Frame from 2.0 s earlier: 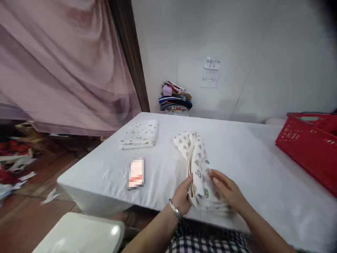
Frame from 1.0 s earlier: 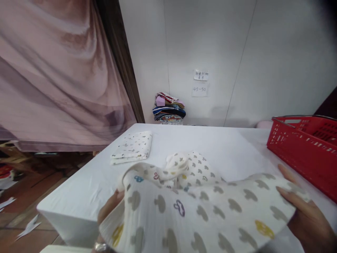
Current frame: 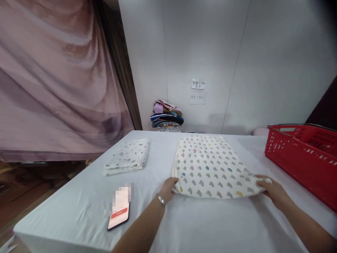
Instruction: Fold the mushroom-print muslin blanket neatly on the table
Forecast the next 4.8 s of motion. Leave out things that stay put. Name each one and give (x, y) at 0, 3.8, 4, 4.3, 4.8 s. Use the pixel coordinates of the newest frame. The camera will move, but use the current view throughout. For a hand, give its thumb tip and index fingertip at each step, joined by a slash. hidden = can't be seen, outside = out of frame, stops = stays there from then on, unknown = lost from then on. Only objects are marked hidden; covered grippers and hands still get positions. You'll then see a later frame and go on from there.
mushroom-print muslin blanket: (210, 169) (215, 175) (215, 178) (202, 180) (194, 181)
left hand: (180, 177)/(180, 171) (183, 194)/(176, 187) (181, 212)/(176, 195) (159, 194)/(160, 179) (181, 205)/(181, 196)

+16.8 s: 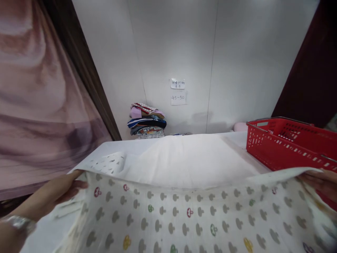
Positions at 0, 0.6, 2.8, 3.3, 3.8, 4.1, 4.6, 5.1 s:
mushroom-print muslin blanket: hidden (183, 162) (188, 185) (185, 183) (187, 188) (181, 190) (188, 203) (188, 208)

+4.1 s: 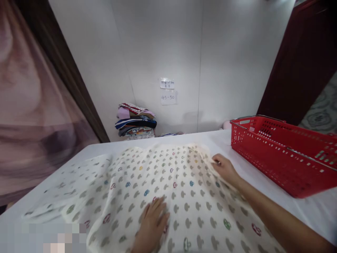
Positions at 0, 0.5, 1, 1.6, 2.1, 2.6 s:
mushroom-print muslin blanket: (166, 190) (171, 202) (170, 207) (169, 205) (169, 206) (171, 207)
left hand: (167, 215)/(169, 205) (174, 239)/(181, 228) (172, 246)/(178, 242) outside/(177, 251) outside/(175, 251) (175, 242)/(178, 241)
right hand: (215, 164)/(214, 164) outside/(182, 232) (190, 241)/(186, 237) outside outside outside

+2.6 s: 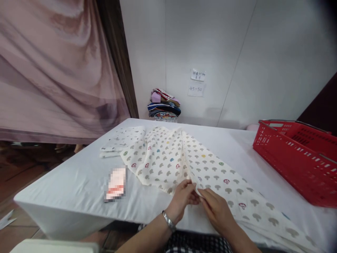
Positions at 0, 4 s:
mushroom-print muslin blanket: (195, 165) (213, 181)
left hand: (197, 183)/(197, 185) (189, 163)/(191, 163)
right hand: (202, 199)/(196, 193) (324, 165)/(325, 168)

